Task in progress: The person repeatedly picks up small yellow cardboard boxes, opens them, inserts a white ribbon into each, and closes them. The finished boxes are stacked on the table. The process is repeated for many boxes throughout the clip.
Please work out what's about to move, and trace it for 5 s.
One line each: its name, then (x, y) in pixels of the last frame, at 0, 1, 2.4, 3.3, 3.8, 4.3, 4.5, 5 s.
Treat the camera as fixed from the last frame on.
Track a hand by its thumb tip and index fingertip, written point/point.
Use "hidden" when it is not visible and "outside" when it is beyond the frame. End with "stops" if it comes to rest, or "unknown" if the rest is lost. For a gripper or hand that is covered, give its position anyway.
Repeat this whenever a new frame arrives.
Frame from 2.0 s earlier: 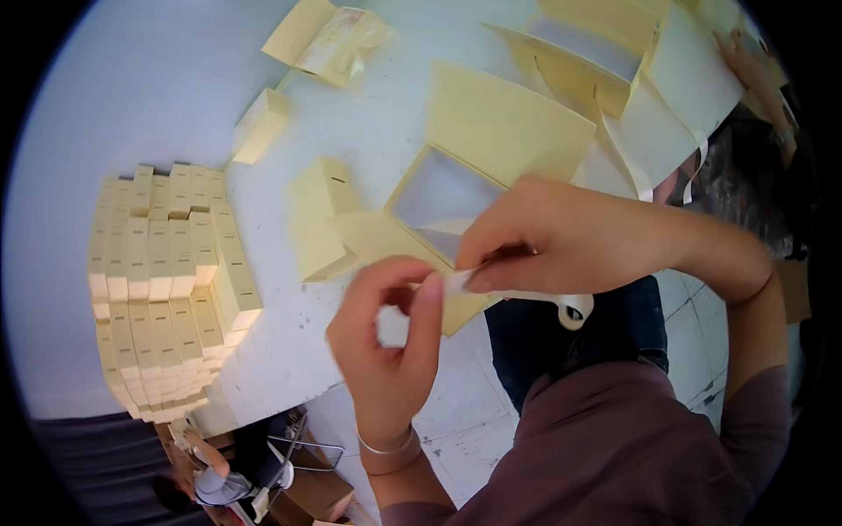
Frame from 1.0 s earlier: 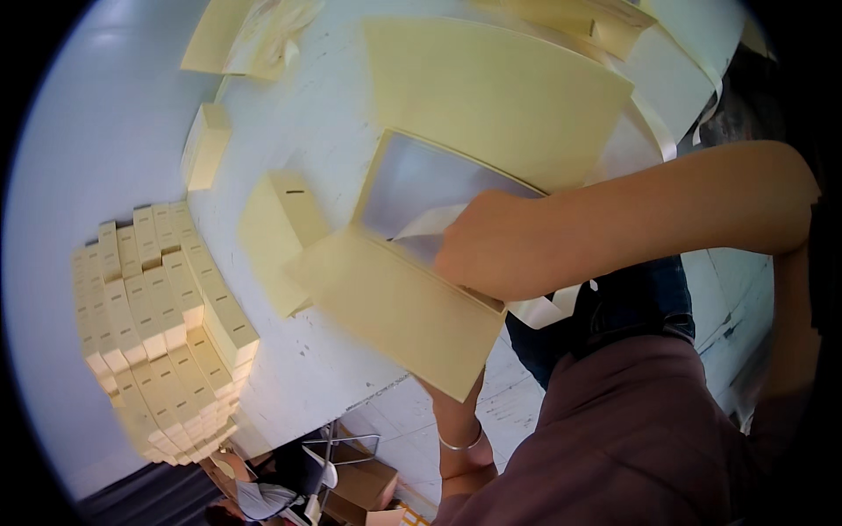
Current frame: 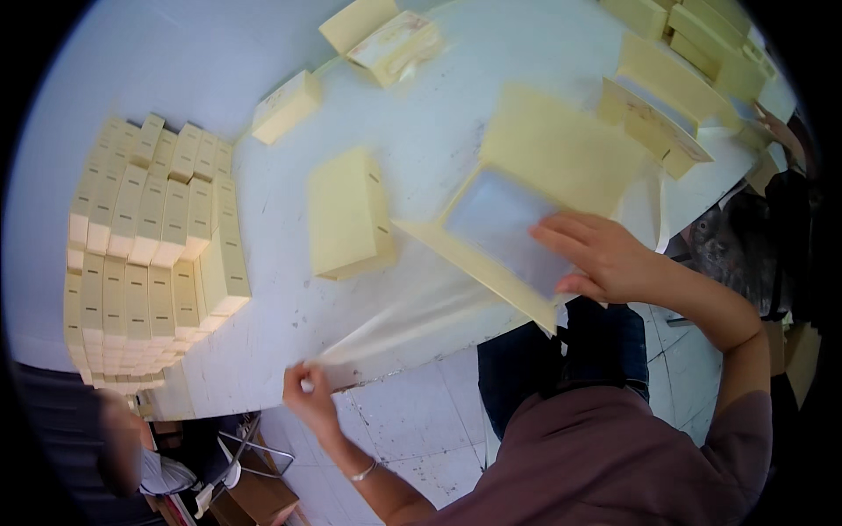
yellow gift box with flaps: (513, 226) (603, 104) stops
white satin ribbon: (395, 322) (497, 215) (497, 215) (497, 215) hidden hidden hidden hidden
yellow gift box with flaps: (350, 214) (359, 247) (386, 309) (421, 313) (433, 288) (499, 263) (506, 267) (503, 272)
white satin ribbon: hidden hidden hidden hidden (441, 284) (485, 259) (492, 245) hidden
left hand: (312, 370)/(312, 370) (308, 301)/(349, 240) (422, 367)/(389, 327) (397, 370)/(357, 307) (354, 364)/(361, 330) (460, 350)/(462, 317) (470, 349)/(480, 317) (473, 356)/(479, 322)
right hand: (555, 295)/(538, 240) (555, 317)/(543, 242) (400, 259)/(391, 241) (377, 277)/(386, 252) (495, 173)/(490, 165) (533, 278)/(536, 269) (498, 213)/(511, 218) (454, 253)/(454, 256)

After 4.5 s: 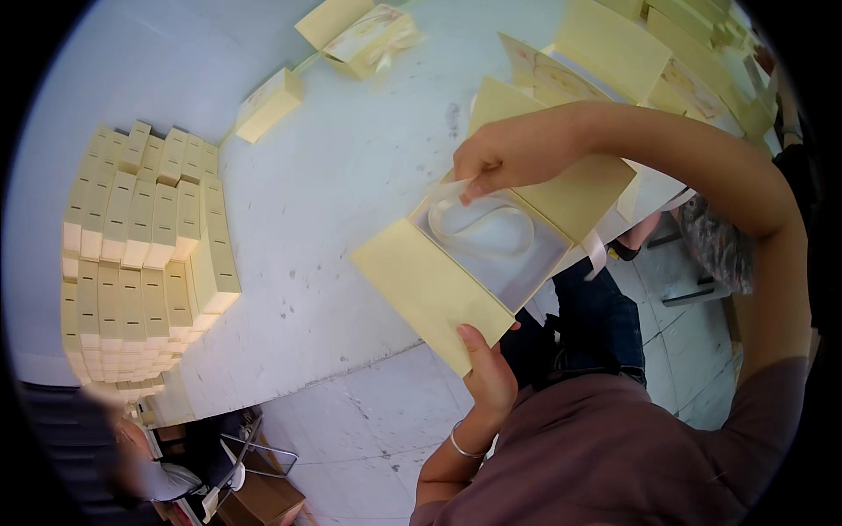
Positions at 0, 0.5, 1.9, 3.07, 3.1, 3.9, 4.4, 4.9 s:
yellow gift box with flaps: (489, 243) (483, 251) (487, 235) (484, 241) (486, 240) (491, 234) (497, 196) (509, 211)
white satin ribbon: (476, 224) hidden (501, 290) (507, 261) (508, 260) (454, 253) (456, 210) (525, 267)
left hand: (456, 327)/(467, 296) (459, 333)/(465, 300) (472, 339)/(471, 300) (435, 270)/(418, 256) (441, 262)/(424, 247) (277, 392)/(266, 387) (533, 290)/(478, 245) (435, 285)/(417, 266)
right hand: (479, 189)/(493, 194) (439, 232)/(439, 236) (464, 238)/(462, 240) (452, 237)/(453, 241) (453, 237)/(454, 240) (495, 200)/(487, 199) (510, 183)/(507, 180) (513, 256)/(517, 263)

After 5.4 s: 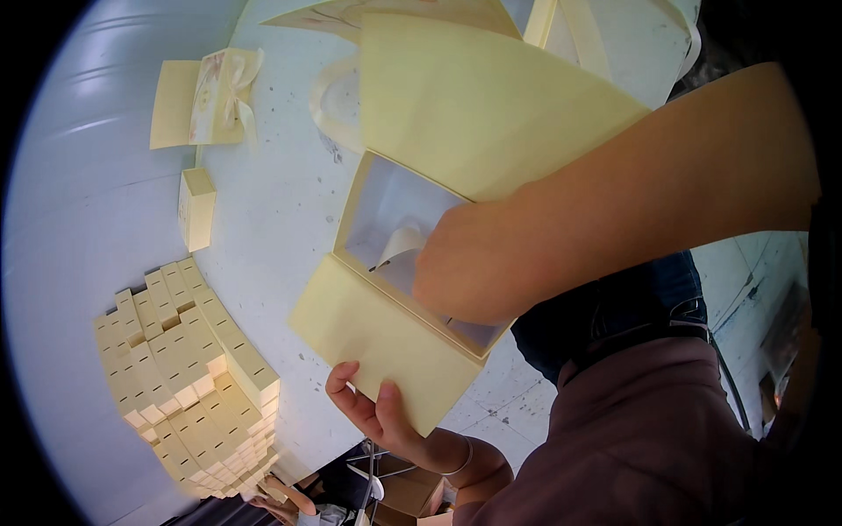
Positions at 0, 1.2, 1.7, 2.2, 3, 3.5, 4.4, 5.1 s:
yellow gift box with flaps: (441, 11) (441, 11) (441, 11) (441, 11) (441, 11) (441, 11) (441, 11) outside
yellow gift box with flaps: (421, 250) (422, 257) (410, 260) (436, 225) (427, 10) outside stops
white satin ribbon: (401, 243) (399, 252) (371, 361) (403, 337) (400, 154) (428, 117) (413, 218) hidden
left hand: (383, 387)/(343, 359) (460, 360)/(428, 337) (362, 391)/(357, 392) (434, 328)/(356, 305) (409, 172)/(401, 170) (448, 159)/(436, 164) outside unknown
right hand: (490, 286)/(477, 284) (480, 293)/(471, 293) (473, 305)/(450, 288) (515, 327)/(487, 300) (478, 99)/(492, 69) outside unknown

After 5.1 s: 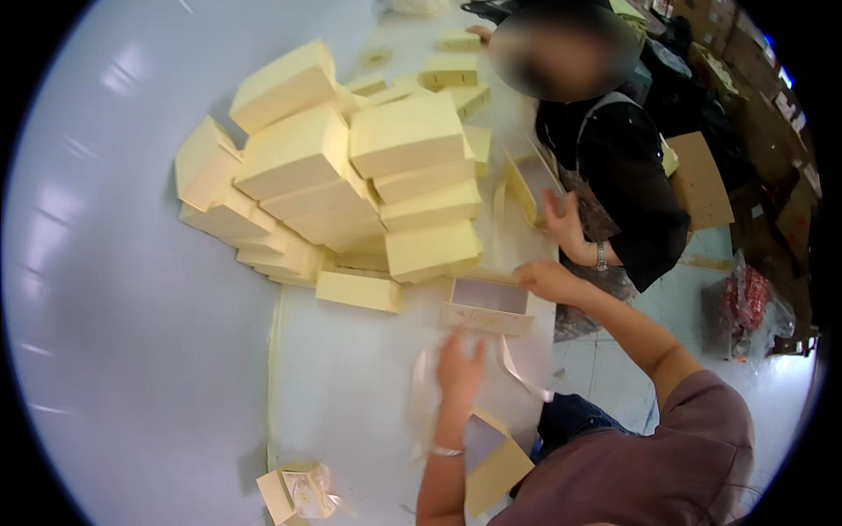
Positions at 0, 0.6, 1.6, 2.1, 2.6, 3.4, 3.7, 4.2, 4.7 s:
yellow gift box with flaps: (489, 302) (523, 273) hidden hidden hidden hidden hidden hidden hidden
white satin ribbon: (421, 381) (441, 349) hidden hidden hidden hidden hidden hidden hidden
yellow gift box with flaps: (493, 458) (548, 383) (544, 436) (544, 436) (544, 436) hidden hidden hidden hidden
floral yellow box with ribbon bow: (300, 493) (300, 493) (300, 493) (300, 493) (288, 525) outside (402, 422) (452, 117) hidden
stack of yellow boxes: (421, 181) (421, 181) (453, 324) (368, 478) (378, 479) (376, 450) (376, 450) (376, 450) (394, 458)
left hand: (483, 342)/(460, 328) (491, 380)/(487, 373) (365, 398)/(384, 378) (328, 505)/(330, 498) (329, 490)/(300, 486) outside (415, 452)/(365, 416) outside (451, 523)/(473, 494)
right hand: (520, 291)/(520, 277) (565, 262)/(567, 252) (449, 229)/(462, 215) (403, 433)/(399, 405) (458, 346)/(458, 308) (421, 453)/(405, 411) (446, 390)/(439, 324) (477, 142)/(466, 152) (420, 234)/(432, 204)

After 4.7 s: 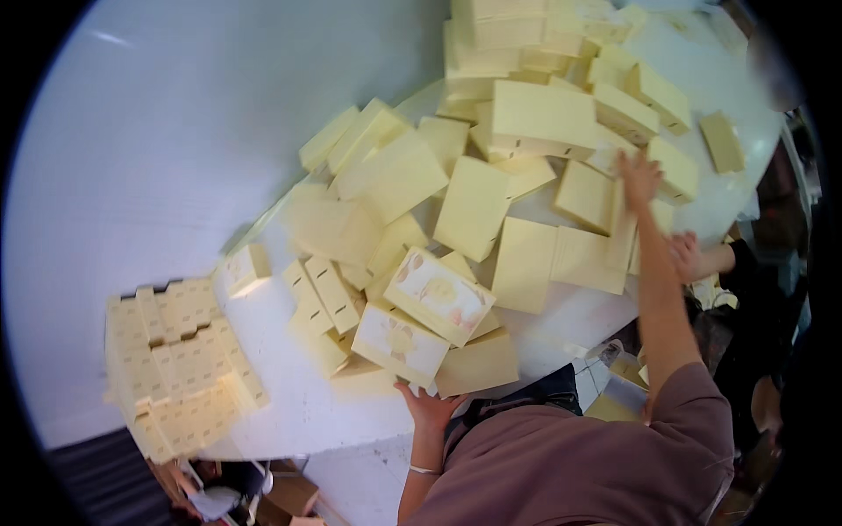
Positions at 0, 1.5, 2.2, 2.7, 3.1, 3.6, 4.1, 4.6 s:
stack of yellow boxes: (414, 283) (356, 314) (299, 340) stops
yellow gift box with flaps: (478, 363) (478, 363) (429, 341) (481, 356) (472, 350) (428, 356) (453, 344) (478, 360)
closed yellow box: hidden (396, 358) (373, 325) (384, 333) (366, 335) stops
left hand: (392, 385)/(425, 376) (322, 377)/(345, 363) (389, 385)/(367, 374) (425, 398)/(409, 382) (396, 382)/(353, 369) (395, 405)/(394, 375) (433, 414)/(426, 388) (445, 392)/(406, 368)
right hand: (616, 156)/(641, 151) (414, 309)/(433, 275) (431, 355)/(438, 323) (482, 357)/(493, 342) (475, 363)/(489, 350) (472, 406)/(467, 388) (464, 365)/(462, 342) (449, 389)/(424, 370)

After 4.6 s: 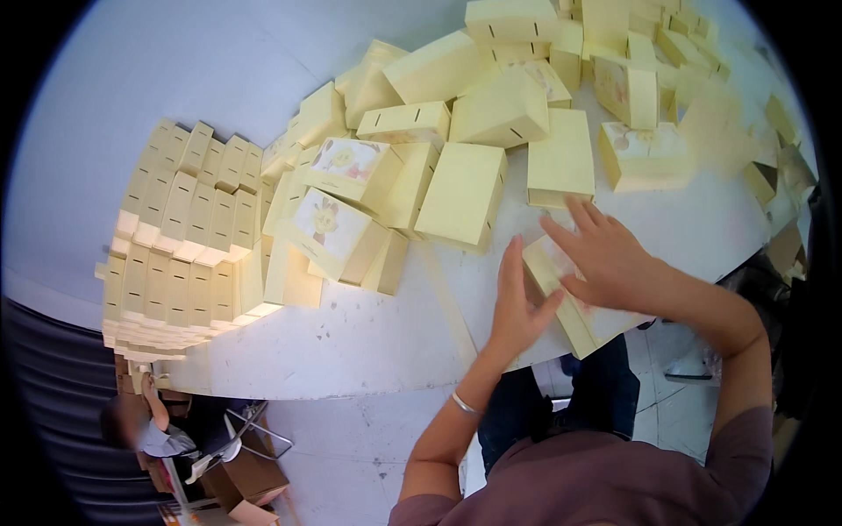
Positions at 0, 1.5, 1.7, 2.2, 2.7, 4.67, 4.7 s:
yellow gift box with flaps: (589, 292) (559, 293) (545, 285) (572, 281) (613, 306) (611, 324) (611, 324)
white satin ribbon: hidden (526, 286) (519, 283) (578, 240) (578, 224) (591, 285) (583, 281)
left hand: (561, 294)/(515, 238) (505, 306)/(487, 289) (489, 294)/(472, 276) (595, 367)/(578, 339) (619, 314)/(610, 259) (574, 291)/(562, 292) (571, 287)/(559, 286)
right hand: (577, 272)/(552, 220) (554, 304)/(563, 295) (546, 294)/(555, 294) (575, 210)/(588, 229) (583, 145)/(546, 182) (581, 320)/(565, 283) (575, 325)/(565, 299)

